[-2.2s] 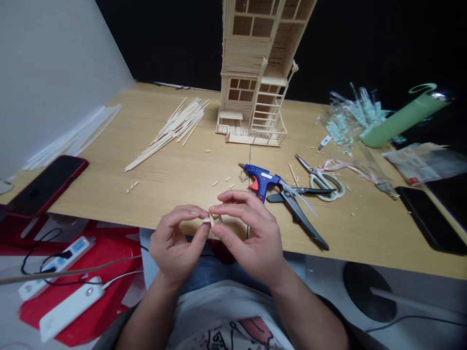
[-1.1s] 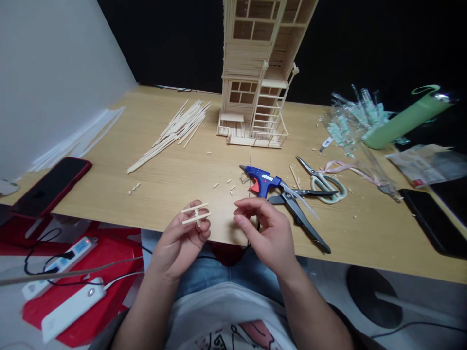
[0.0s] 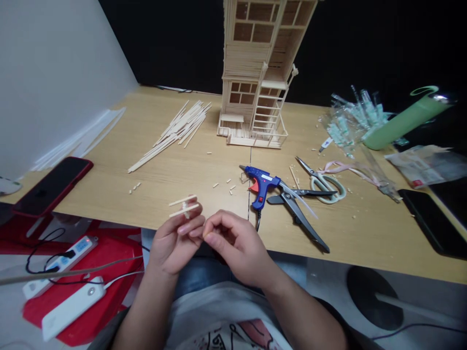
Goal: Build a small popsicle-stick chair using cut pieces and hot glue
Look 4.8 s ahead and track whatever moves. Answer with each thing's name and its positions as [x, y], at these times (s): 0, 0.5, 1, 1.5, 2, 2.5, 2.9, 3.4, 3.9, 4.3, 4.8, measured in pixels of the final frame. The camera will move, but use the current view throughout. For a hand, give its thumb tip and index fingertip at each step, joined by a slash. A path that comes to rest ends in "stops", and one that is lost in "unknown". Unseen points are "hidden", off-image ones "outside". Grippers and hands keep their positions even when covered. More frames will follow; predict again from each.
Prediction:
small wooden stick chair frame: [184, 207] [195, 214] [196, 222] [208, 219] [210, 223] [207, 218] [191, 207] [190, 210] [190, 209] [195, 211] [196, 211]
short cut wooden stick piece: [233, 188] [233, 188] [233, 188] [233, 188] [233, 188] [233, 188] [231, 187] [220, 197] [200, 215] [203, 213] [205, 213]
left hand: [187, 215]/[188, 196] [195, 218]/[184, 212] [197, 225]/[189, 219] [207, 226]/[199, 215] [210, 224]/[205, 219] [208, 219]/[201, 215] [196, 212]/[190, 206] [192, 213]/[190, 205] [192, 215]/[193, 208] [197, 215]/[198, 208] [198, 215]/[200, 207]
right hand: [203, 237]/[205, 242] [206, 233]/[209, 228] [202, 229]/[207, 222] [217, 222]/[216, 221] [221, 224]/[219, 223] [216, 221]/[215, 218] [237, 188]/[235, 190] [238, 185]/[234, 186] [207, 214]/[206, 212] [208, 214]/[215, 208] [208, 214]/[217, 204]

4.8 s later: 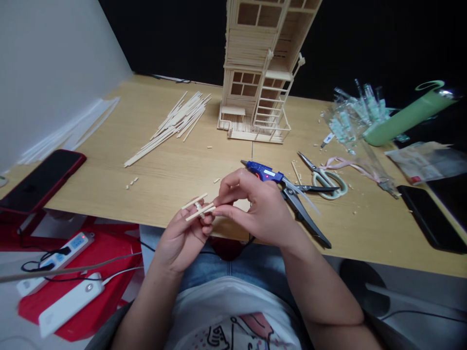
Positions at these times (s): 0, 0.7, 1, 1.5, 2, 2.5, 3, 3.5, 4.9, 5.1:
small wooden stick chair frame: [198, 207] [186, 203] [184, 203] [181, 204] [182, 204] [180, 205] [179, 206] [180, 205] [203, 214] [206, 215]
short cut wooden stick piece: [217, 180] [217, 180] [217, 180] [217, 180] [217, 180] [216, 179] [216, 180] [215, 182] [217, 194] [217, 194]
left hand: [201, 212]/[202, 203] [189, 208]/[189, 199] [188, 208]/[187, 201] [184, 210]/[184, 202] [185, 212]/[185, 202] [184, 210]/[183, 203] [184, 209]/[181, 202] [185, 210]/[183, 202] [213, 215]/[213, 213] [213, 215]/[216, 211]
right hand: [212, 211]/[222, 200] [245, 177]/[238, 182] [237, 177]/[234, 180] [231, 176]/[229, 177] [230, 173]/[227, 176] [221, 175]/[221, 179] [225, 175]/[223, 176] [220, 177]/[218, 180] [200, 230]/[206, 206] [201, 229]/[208, 208]

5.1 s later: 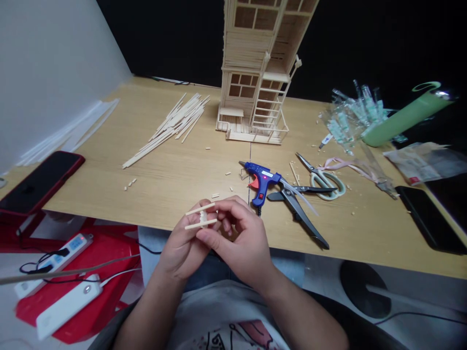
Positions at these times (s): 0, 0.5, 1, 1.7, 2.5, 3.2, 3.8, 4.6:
small wooden stick chair frame: [202, 216] [213, 210] [212, 215] [209, 217] [204, 213] [190, 209] [198, 205] [201, 205]
blue hot glue gun: [261, 176] [261, 176] [261, 176] [261, 176] [261, 176] [256, 176] [268, 222] [278, 216]
left hand: [210, 216]/[213, 212] [194, 211]/[194, 208] [204, 215]/[206, 214] [205, 216]/[205, 217] [202, 214]/[200, 216] [185, 210]/[183, 212] [196, 208]/[194, 210] [199, 207]/[195, 209]
right hand: [197, 231]/[205, 209] [217, 218]/[222, 202] [219, 218]/[216, 206] [216, 216]/[213, 209] [233, 210]/[234, 196] [257, 190]/[263, 184] [259, 236]/[280, 225] [260, 242]/[255, 228]

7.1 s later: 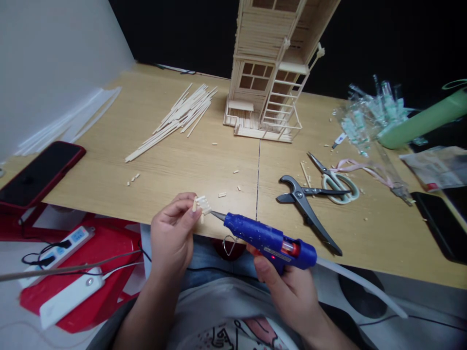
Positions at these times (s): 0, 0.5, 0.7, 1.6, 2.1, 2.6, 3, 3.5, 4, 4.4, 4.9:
small wooden stick chair frame: [201, 205] [202, 205] [192, 202] [191, 199] [193, 201] [199, 202] [205, 207] [207, 210] [207, 210] [205, 208] [179, 199]
blue hot glue gun: [268, 241] [267, 242] [297, 207] [266, 176] stops
short cut wooden stick piece: [222, 194] [222, 194] [222, 194] [222, 194] [220, 194] [218, 198] [214, 201] [216, 204] [215, 204] [212, 203] [214, 210]
left hand: [202, 207]/[196, 206] [202, 206]/[196, 206] [193, 203]/[187, 202] [191, 200]/[185, 200] [194, 201]/[189, 202] [196, 202]/[193, 203] [200, 205]/[199, 206] [202, 209]/[202, 208] [202, 209]/[202, 208] [200, 208]/[200, 208] [180, 199]/[175, 200]
right hand: [254, 257]/[246, 252] [254, 256]/[249, 251] [274, 222]/[268, 228] [264, 187]/[281, 179] [227, 192]/[223, 196] [222, 193]/[218, 195] [221, 205]/[219, 205] [221, 210]/[220, 210] [218, 211]/[215, 209] [216, 211]/[213, 206] [212, 220]/[208, 223]

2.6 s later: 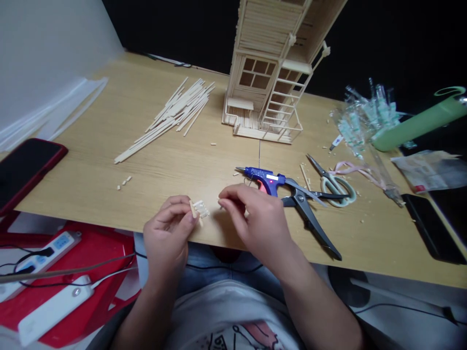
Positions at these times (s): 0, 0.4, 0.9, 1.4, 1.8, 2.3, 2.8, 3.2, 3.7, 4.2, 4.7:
small wooden stick chair frame: [199, 210] [207, 216] [210, 220] [209, 219] [207, 217] [178, 208] [186, 212] [199, 213] [213, 216] stops
short cut wooden stick piece: [221, 206] [220, 214] [223, 218] [222, 218] [219, 217] [217, 221] [216, 223] [222, 227] [236, 236] [232, 234] [230, 231]
left hand: [197, 210]/[194, 212] [201, 214]/[201, 215] [204, 218]/[204, 218] [204, 218]/[204, 218] [202, 217]/[201, 217] [179, 209]/[173, 209] [186, 214]/[180, 208] [201, 214]/[194, 209] [211, 219]/[206, 219] stops
right hand: [224, 200]/[220, 202] [226, 217]/[225, 218] [227, 223]/[227, 224] [224, 224]/[222, 222] [221, 224]/[219, 219] [212, 226]/[208, 230] [220, 221]/[217, 225] [243, 220]/[238, 219] [236, 234]/[240, 241] [233, 234]/[234, 241] [232, 232]/[232, 239]

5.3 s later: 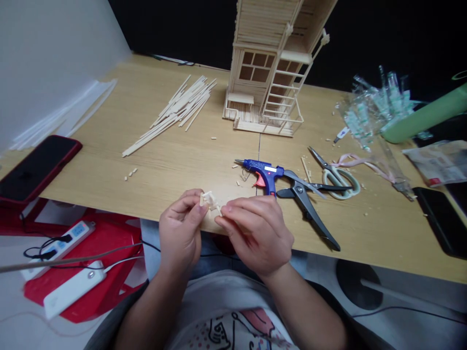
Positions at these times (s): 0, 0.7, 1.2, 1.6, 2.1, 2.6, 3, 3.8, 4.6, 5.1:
small wooden stick chair frame: [209, 202] [214, 202] [204, 200] [202, 201] [188, 192] [190, 179] [230, 208] [233, 206] [232, 205] [226, 211]
left hand: [210, 201]/[204, 203] [215, 202]/[209, 203] [203, 196]/[209, 200] [203, 196]/[210, 201] [186, 189]/[193, 188] [193, 181]/[187, 182] [228, 206]/[222, 205] [230, 206]/[225, 207] [229, 205]/[226, 204] [223, 210]/[220, 210]
right hand: [221, 218]/[221, 213] [227, 217]/[222, 215] [221, 219]/[221, 210] [224, 210]/[220, 202] [243, 212]/[235, 212] unknown

